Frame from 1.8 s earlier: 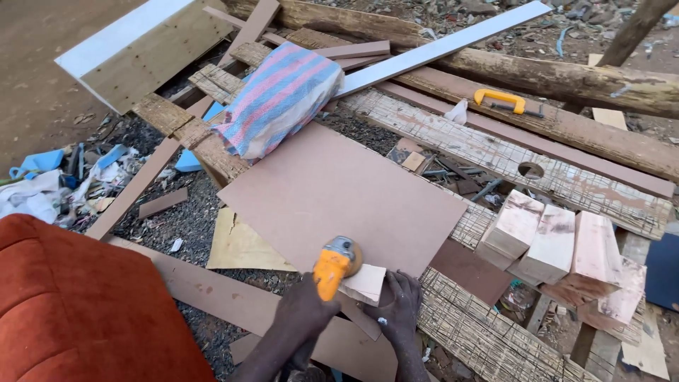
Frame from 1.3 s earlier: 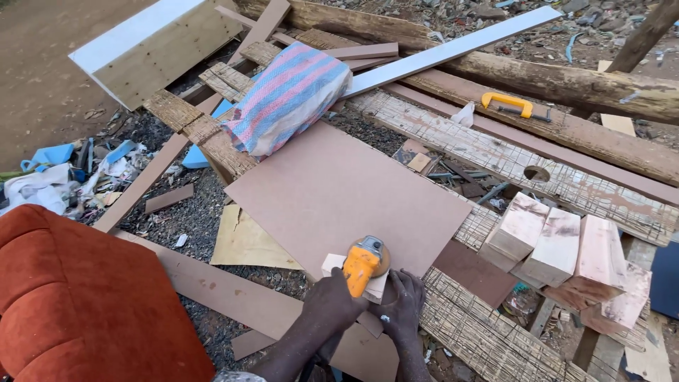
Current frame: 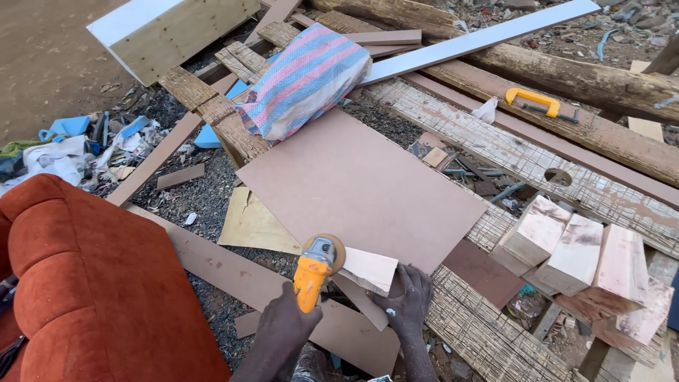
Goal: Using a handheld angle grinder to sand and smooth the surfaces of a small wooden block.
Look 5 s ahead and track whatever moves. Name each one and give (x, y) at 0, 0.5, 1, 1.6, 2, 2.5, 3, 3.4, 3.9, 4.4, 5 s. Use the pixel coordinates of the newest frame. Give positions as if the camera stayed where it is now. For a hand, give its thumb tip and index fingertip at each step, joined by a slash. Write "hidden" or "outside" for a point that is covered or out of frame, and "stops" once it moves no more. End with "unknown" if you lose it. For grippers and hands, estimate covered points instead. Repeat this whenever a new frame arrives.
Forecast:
orange angle grinder: (311, 277) (330, 278) (290, 272) (340, 274) (354, 264) (359, 259) (338, 267) (348, 267) (367, 265) (369, 269) (343, 258)
small pale wooden block: (366, 270) (371, 271) (375, 262) (386, 265) (390, 270) (392, 271) (384, 267) (390, 267) (378, 264) (372, 253) (388, 258)
left hand: (316, 313)/(294, 296) (330, 316)/(311, 293) (300, 307)/(284, 300) (346, 302)/(322, 294) (358, 292)/(336, 284) (359, 289)/(338, 276) (341, 298)/(326, 290) (349, 300)/(331, 288) (371, 294)/(349, 285) (369, 300)/(349, 285) (347, 285)/(329, 278)
right hand: (366, 297)/(397, 265) (368, 297)/(397, 264) (390, 272)/(402, 297) (382, 297)/(412, 266) (383, 298)/(411, 267) (385, 298)/(412, 268) (382, 299)/(412, 266) (383, 296)/(412, 265) (387, 296)/(412, 264) (386, 290)/(411, 262) (383, 287)/(411, 260)

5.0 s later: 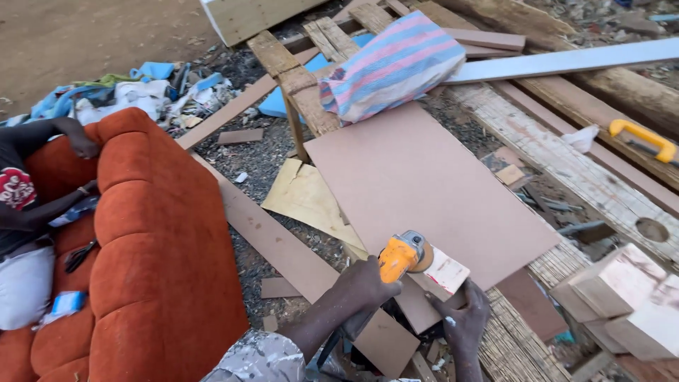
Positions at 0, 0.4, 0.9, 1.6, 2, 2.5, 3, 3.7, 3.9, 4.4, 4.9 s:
orange angle grinder: (396, 260) (389, 252) (392, 249) (396, 242) (387, 243) (394, 258) (386, 266) (382, 276) (385, 276) (382, 268) (379, 263)
left hand: (395, 289)/(376, 276) (389, 280)/(371, 270) (391, 278)/(372, 266) (397, 269)/(378, 254) (389, 269)/(370, 255) (395, 287)/(376, 272) (389, 297)/(370, 283) (385, 308)/(363, 288) (388, 310)/(368, 293) (386, 298)/(366, 283) (383, 294)/(365, 284)

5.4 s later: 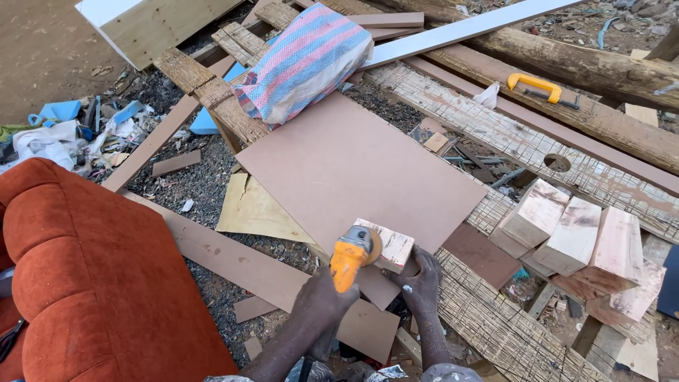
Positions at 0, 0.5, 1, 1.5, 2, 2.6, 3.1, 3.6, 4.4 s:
orange angle grinder: (347, 261) (338, 258) (321, 258) (351, 268) (348, 266) (352, 257) (351, 253) (355, 252) (347, 242)
left hand: (354, 291)/(331, 283) (348, 287)/(326, 282) (329, 282)/(314, 285) (361, 288)/(337, 292) (356, 286)/(332, 291) (360, 277)/(340, 283) (359, 275)/(335, 278) (361, 275)/(341, 275) (353, 265)/(334, 262)
right hand: (384, 276)/(412, 247) (385, 275)/(412, 246) (383, 274)/(413, 249) (392, 273)/(421, 250) stops

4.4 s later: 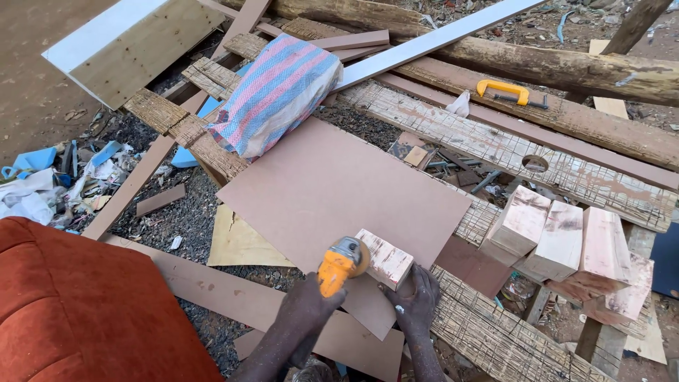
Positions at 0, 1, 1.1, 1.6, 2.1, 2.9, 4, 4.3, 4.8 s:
orange angle grinder: (334, 271) (332, 261) (323, 252) (334, 239) (348, 246) (346, 255) (350, 260) (347, 258) (345, 256)
left hand: (342, 294)/(323, 292) (336, 285)/(320, 287) (328, 275)/(314, 278) (338, 262)/(324, 260) (349, 271)/(330, 266) (349, 281)/(330, 275) (357, 281)/(338, 279) (352, 282)/(331, 277) (349, 280)/(330, 272)

